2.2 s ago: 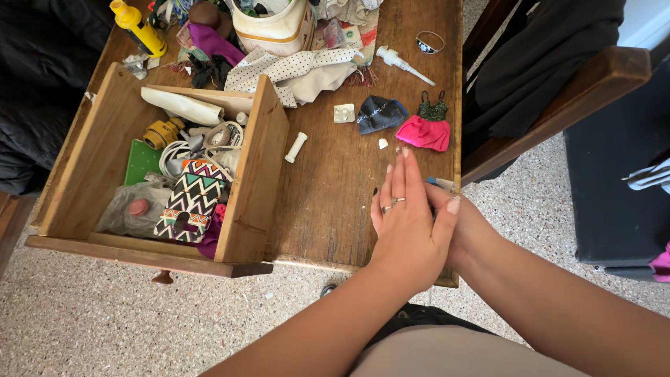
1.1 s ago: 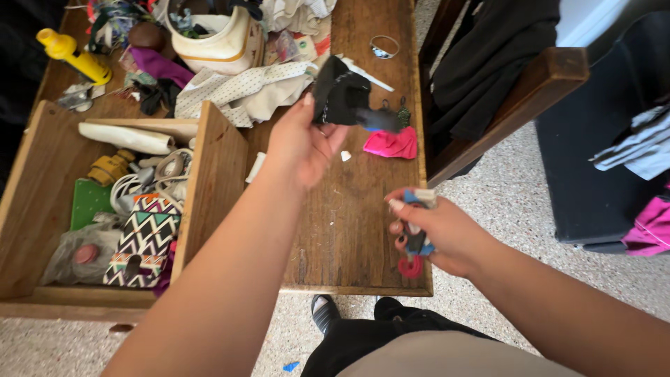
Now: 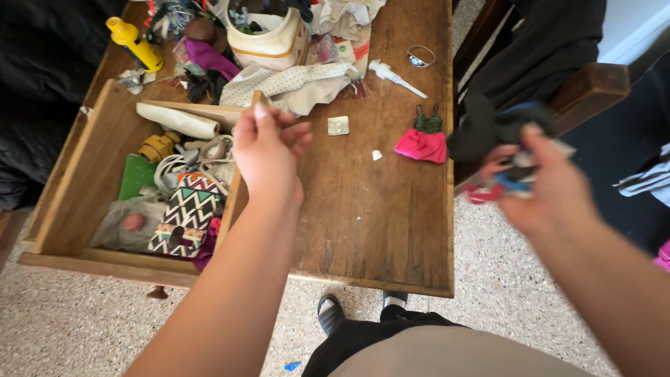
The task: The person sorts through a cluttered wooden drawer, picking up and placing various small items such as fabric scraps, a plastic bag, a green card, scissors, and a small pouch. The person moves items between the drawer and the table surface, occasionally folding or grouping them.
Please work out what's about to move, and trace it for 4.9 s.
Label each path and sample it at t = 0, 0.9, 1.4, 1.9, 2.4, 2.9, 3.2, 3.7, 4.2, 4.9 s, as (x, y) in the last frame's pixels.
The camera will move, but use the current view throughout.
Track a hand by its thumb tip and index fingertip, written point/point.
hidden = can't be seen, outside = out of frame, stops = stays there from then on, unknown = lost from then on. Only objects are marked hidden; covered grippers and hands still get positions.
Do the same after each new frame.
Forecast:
bunch of small scraps with a pink hook: (511, 176) (494, 176) (455, 205) (429, 217) (449, 210) (481, 208) (491, 216) (489, 194) (454, 200) (406, 236)
black and blue fabric piece: (497, 128) (412, 134) (401, 159) (204, 129) (352, 213) stops
pink doll dress with dark green top: (423, 139) (423, 139) (423, 139) (423, 139) (423, 139) (423, 139) (423, 139) (431, 144) (193, 121) (232, 152)
left hand: (264, 105)/(279, 113) (324, 134)/(334, 135) (371, 181)/(367, 170) (165, 127)/(185, 121) (340, 211)/(329, 194) (409, 95)/(418, 77) (440, 74)/(443, 61) (436, 140)/(425, 131) (178, 99)/(181, 96) (221, 146)/(190, 130)
right hand: (531, 126)/(525, 133) (499, 133)/(499, 136) (440, 162)/(427, 160) (406, 186)/(405, 186) (437, 178)/(437, 177) (469, 170)/(460, 172) (470, 184)/(464, 193) (472, 161)/(470, 168) (436, 171)/(437, 176) (383, 205)/(383, 208)

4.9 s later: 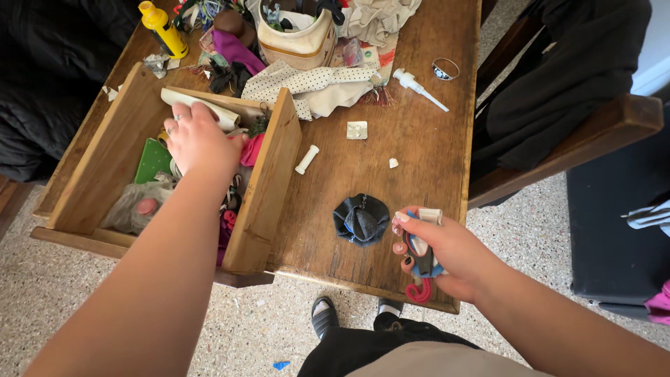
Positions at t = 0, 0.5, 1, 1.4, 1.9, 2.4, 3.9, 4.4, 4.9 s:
bunch of small scraps with a pink hook: (422, 251) (426, 253) (440, 256) (445, 241) (460, 242) (482, 251) (389, 102) (407, 124) (430, 192)
pink doll dress with dark green top: (251, 145) (238, 141) stops
small rolled white paper: (307, 159) (307, 159) (318, 163) (425, 192) (469, 222) (486, 228) (398, 99) (411, 119) (430, 169)
small square blister pack: (357, 130) (357, 130) (357, 130) (357, 130) (357, 130) (364, 125) hidden outside outside
left hand: (242, 138)/(213, 120) (300, 144)/(307, 125) (320, 186)/(323, 164) (421, 219)/(414, 197) (376, 243)/(376, 203) (360, 129)/(360, 105) outside (322, 70)/(321, 52) (296, 212)/(290, 192)
right hand: (401, 217)/(401, 220) (408, 217)/(407, 222) (427, 216)/(427, 219) (447, 192)/(433, 213) (452, 207)/(452, 217) (469, 209)/(467, 223) (373, 92)/(368, 103) (386, 115)/(387, 124) (405, 161)/(404, 168)

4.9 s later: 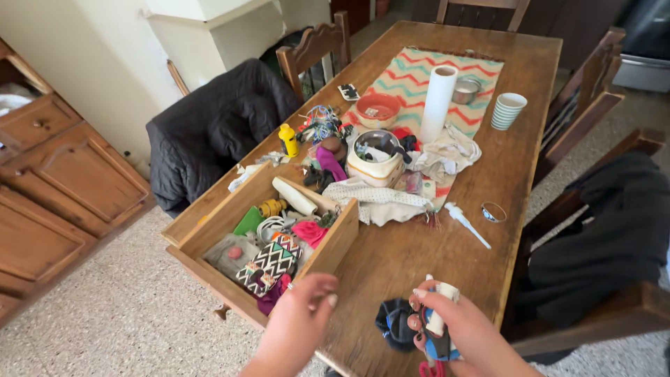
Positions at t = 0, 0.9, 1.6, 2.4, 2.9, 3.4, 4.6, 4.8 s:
bunch of small scraps with a pink hook: (435, 325) (313, 305) (315, 308) (229, 229) (152, 212) (184, 198) (213, 197) (214, 197)
small rolled white paper: (442, 306) (314, 293) (317, 294) (236, 217) (160, 205) (195, 189) hidden hidden
wooden drawer full of small items: (268, 241) (277, 251) (283, 255) stops
flattened grey and white medicine box: hidden (240, 178) (240, 178) (240, 178) (263, 195) (267, 182) (253, 216) (253, 216)
left hand: (331, 301)/(332, 284) (204, 242)/(211, 230) (212, 245)/(218, 234) (221, 207)/(239, 220) (225, 187)/(227, 177) (227, 170)/(232, 171) (241, 174)/(244, 164) (244, 166)/(244, 165)
right hand: (421, 292)/(420, 298) (297, 278)/(306, 297) (303, 278)/(309, 300) (225, 204)/(231, 209) (157, 194)/(160, 200) (196, 178)/(200, 180) (219, 185)/(225, 182) (219, 185)/(226, 182)

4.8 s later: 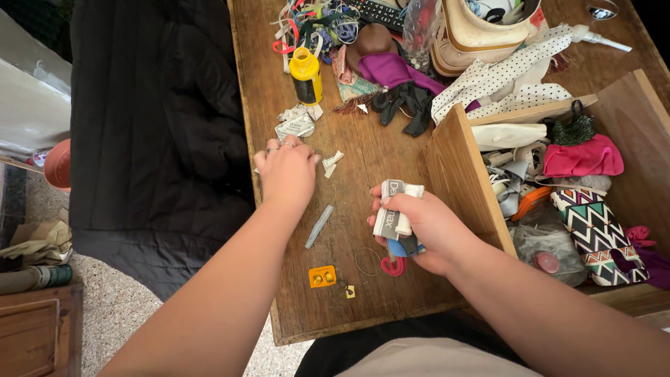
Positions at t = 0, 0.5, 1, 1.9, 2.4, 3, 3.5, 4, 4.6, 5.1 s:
bunch of small scraps with a pink hook: (398, 225) (405, 217) (404, 216) (403, 214) (401, 221) (411, 207) (405, 210) stops
flattened grey and white medicine box: (390, 207) (411, 193) (408, 180) hidden hidden hidden hidden hidden hidden hidden
twisted white paper scrap: (332, 162) (332, 162) (335, 158) (404, 176) hidden hidden hidden hidden hidden hidden
cream paper piece: (303, 160) (303, 160) (303, 160) (303, 160) (295, 149) (405, 176) (411, 175) (408, 179) hidden hidden
small green wrapper: hidden hidden hidden hidden hidden (302, 143) (302, 143) (315, 133) (397, 195) hidden
left hand: (316, 160)/(310, 158) (386, 201)/(383, 201) (334, 167)/(315, 152) (366, 180)/(373, 176) (299, 158)/(288, 153) (388, 214)/(402, 192) (311, 149)/(303, 135) (321, 137)/(311, 137) (368, 198)/(370, 189) (288, 186)/(264, 162)
right hand: (387, 204)/(375, 194) (390, 185)/(387, 186) (393, 188)/(390, 181) (394, 171)/(388, 181) (389, 182)/(388, 185) (436, 156)/(391, 173) (398, 169)/(399, 179) (401, 164)/(399, 184) (411, 156)/(400, 176) (401, 167)/(397, 177)

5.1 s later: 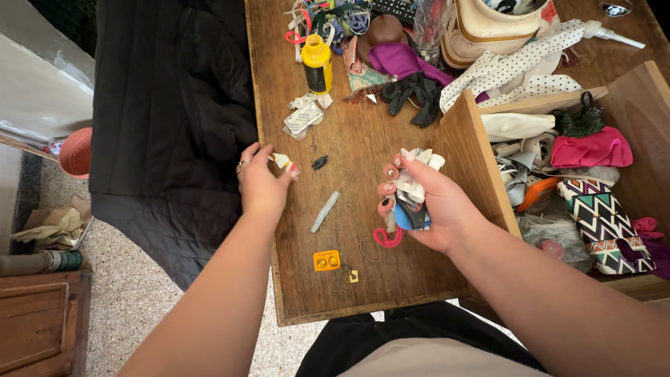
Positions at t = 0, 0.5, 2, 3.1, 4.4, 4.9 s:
bunch of small scraps with a pink hook: (410, 197) (408, 199) (428, 172) (408, 202) stops
yellow and white paper scrap: (280, 160) (273, 156) hidden (408, 161) (415, 155) hidden
red and white paper scrap: (292, 170) (277, 162) hidden hidden hidden hidden
silver Dramin blister pack: (303, 118) (303, 118) (303, 118) (308, 119) (430, 111) (434, 100)
left hand: (295, 175)/(271, 150) (273, 157)/(267, 155) (427, 202)/(395, 132) (301, 123)/(291, 120) (389, 130)/(389, 123) (391, 122)/(388, 114)
right hand: (408, 156)/(403, 166) (404, 158)/(401, 169) (416, 159)/(383, 165) (400, 171)/(395, 165) (401, 156)/(393, 158) (424, 143)/(412, 169)

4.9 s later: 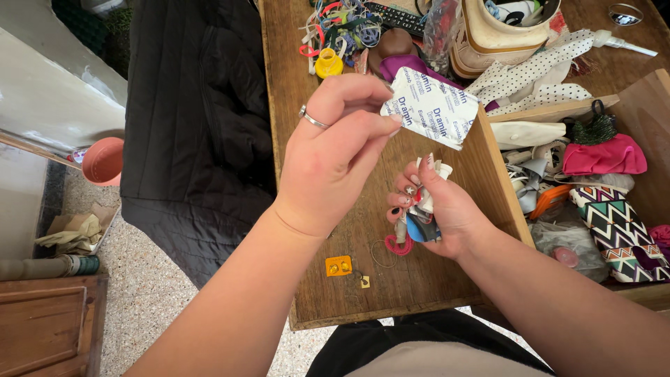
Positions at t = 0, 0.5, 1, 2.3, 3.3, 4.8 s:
bunch of small scraps with a pink hook: (419, 207) (423, 203) (418, 205) (408, 243) (409, 222) (406, 225)
silver Dramin blister pack: (430, 108) (382, 160) (429, 176) hidden hidden hidden
tiny clear plastic bag: hidden (312, 136) (312, 136) (539, 159) (532, 185) hidden
pale round coin-like disc: hidden (328, 125) (328, 125) (328, 125) (336, 121) (542, 162)
left hand: (395, 130)/(391, 123) (373, 169)/(367, 165) (358, 174)/(346, 170) (501, 151)/(506, 115) (341, 126)/(329, 120) (313, 127)/(309, 122)
right hand: (429, 153)/(417, 178) (419, 159)/(417, 174) (415, 160)/(415, 180) (390, 191)/(386, 197) (388, 190)/(396, 204) (385, 192)/(393, 204)

